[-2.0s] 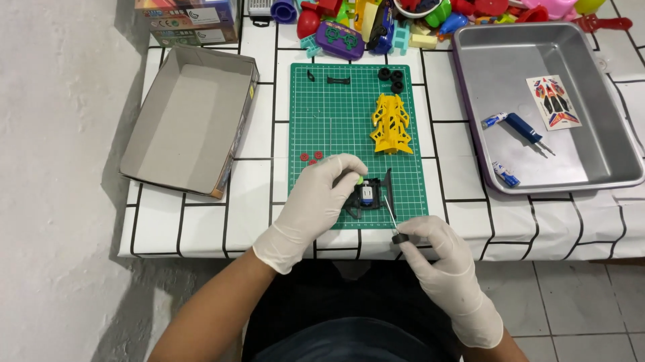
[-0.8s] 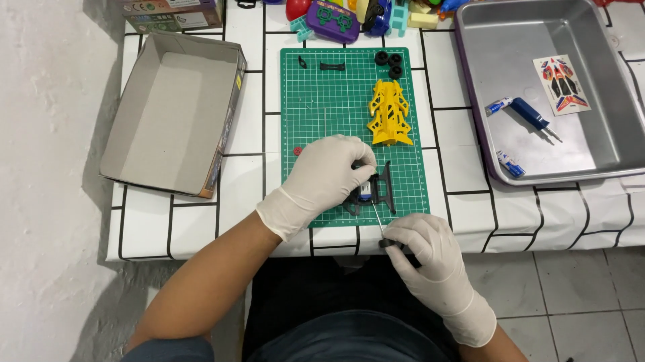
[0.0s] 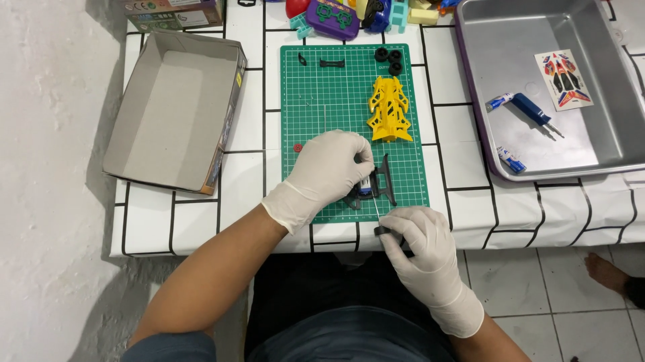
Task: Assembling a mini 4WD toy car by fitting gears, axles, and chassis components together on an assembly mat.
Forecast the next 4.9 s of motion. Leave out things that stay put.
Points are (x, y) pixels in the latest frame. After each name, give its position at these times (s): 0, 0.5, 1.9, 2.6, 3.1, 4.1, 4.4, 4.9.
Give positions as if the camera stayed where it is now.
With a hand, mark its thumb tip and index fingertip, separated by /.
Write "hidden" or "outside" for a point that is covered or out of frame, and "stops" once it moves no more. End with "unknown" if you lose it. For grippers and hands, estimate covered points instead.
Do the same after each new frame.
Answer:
black toy car chassis with motor: (356, 191) (357, 189) (362, 189) (361, 190) (359, 190) (325, 150) (319, 123) (315, 110)
small lime green gear: hidden hidden hidden hidden hidden (338, 107) (322, 89) (323, 91)
metal axle with black wheel: (381, 228) (382, 222) (381, 211) (381, 209) (385, 206) (384, 135) (370, 94) (372, 89)
left hand: (365, 163)/(365, 174) (366, 158)/(365, 169) (371, 165)/(368, 170) (368, 164)/(368, 169) (367, 161)/(368, 167) (332, 107)/(346, 99) (319, 90)/(325, 80) (319, 94)/(321, 80)
right hand: (385, 230)/(384, 222) (386, 224)/(386, 216) (382, 213)/(384, 203) (383, 210)/(384, 200) (391, 206)/(390, 195) (388, 134)/(383, 117) (376, 92)/(367, 77) (370, 98)/(370, 74)

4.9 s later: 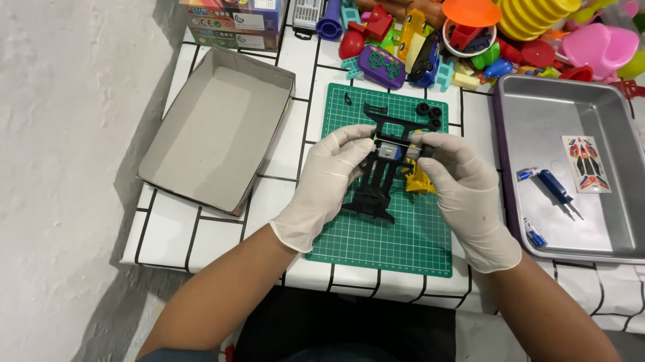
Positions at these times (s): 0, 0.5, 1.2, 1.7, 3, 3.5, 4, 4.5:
black toy car chassis with motor: (382, 169) (394, 169) (398, 177) stops
small lime green gear: (374, 141) hidden hidden hidden (392, 158) stops
metal axle with black wheel: (424, 150) (435, 149) (438, 159) (437, 163) (437, 159) (440, 165) (437, 169) (433, 159)
left hand: (371, 144)/(373, 130) (384, 152)/(379, 130) (389, 160)/(385, 140) (394, 166)/(392, 146) (392, 161)/(388, 139) (392, 168)/(391, 144) (395, 170)/(394, 148) (392, 159)/(388, 137)
right hand: (421, 157)/(425, 135) (431, 157)/(444, 140) (433, 167)/(445, 147) (443, 159)/(429, 160) (432, 173)/(438, 138) (433, 177)/(442, 156) (433, 178)/(440, 156) (431, 170)/(437, 141)

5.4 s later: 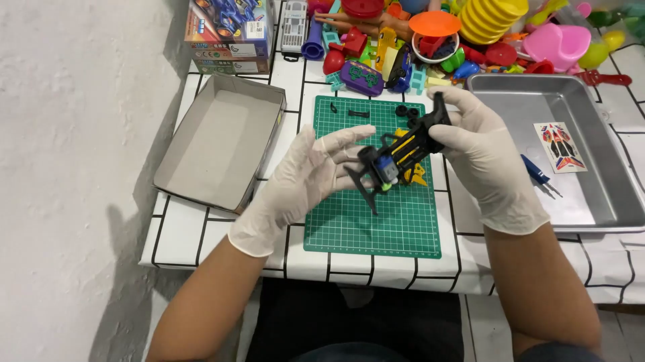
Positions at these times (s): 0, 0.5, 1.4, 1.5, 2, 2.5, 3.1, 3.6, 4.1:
black toy car chassis with motor: (401, 156) (393, 88) (371, 96) (368, 93) (355, 85) (356, 82) (358, 84) stops
small lime green gear: (386, 187) (387, 134) (378, 128) (377, 125) (369, 119) stops
metal axle with black wheel: (368, 157) (362, 103) (348, 125) (346, 122) (338, 117) stops
black toy wheel: (413, 123) (413, 123) (416, 115) (415, 105) (382, 117) (383, 114) (383, 116) stops
left hand: (312, 128)/(370, 130) (385, 118)/(394, 112) (375, 117)/(368, 103) (374, 113)/(367, 99) (359, 105)/(352, 91) (362, 104)/(353, 87) (361, 106)/(353, 88) stops
right hand: (426, 126)/(433, 90) (442, 67)/(439, 60) (417, 118)/(418, 109) (416, 110)/(411, 95) (378, 125)/(382, 101) (383, 117)/(391, 106) (386, 115)/(391, 107) (383, 120)/(387, 109) (381, 121)/(385, 111)

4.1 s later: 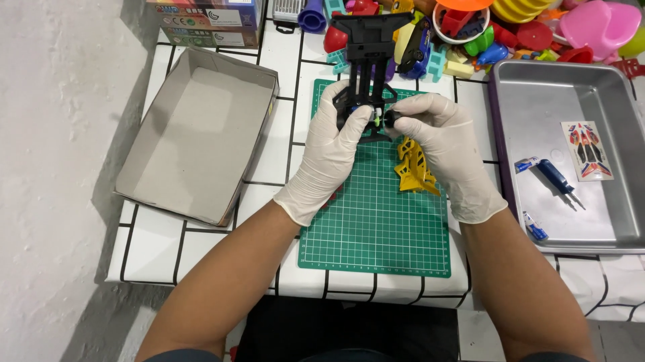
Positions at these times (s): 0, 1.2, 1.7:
black toy car chassis with motor: (367, 77) (364, 75) (380, 92)
small lime green gear: (377, 121) (378, 117) (388, 137)
black toy wheel: (390, 119) (391, 116) (401, 138)
left hand: (364, 105)/(357, 84) (369, 106)/(359, 83) (380, 122)/(375, 93)
right hand: (391, 122)/(396, 108) (414, 120)/(418, 103) (534, 235)/(532, 237)

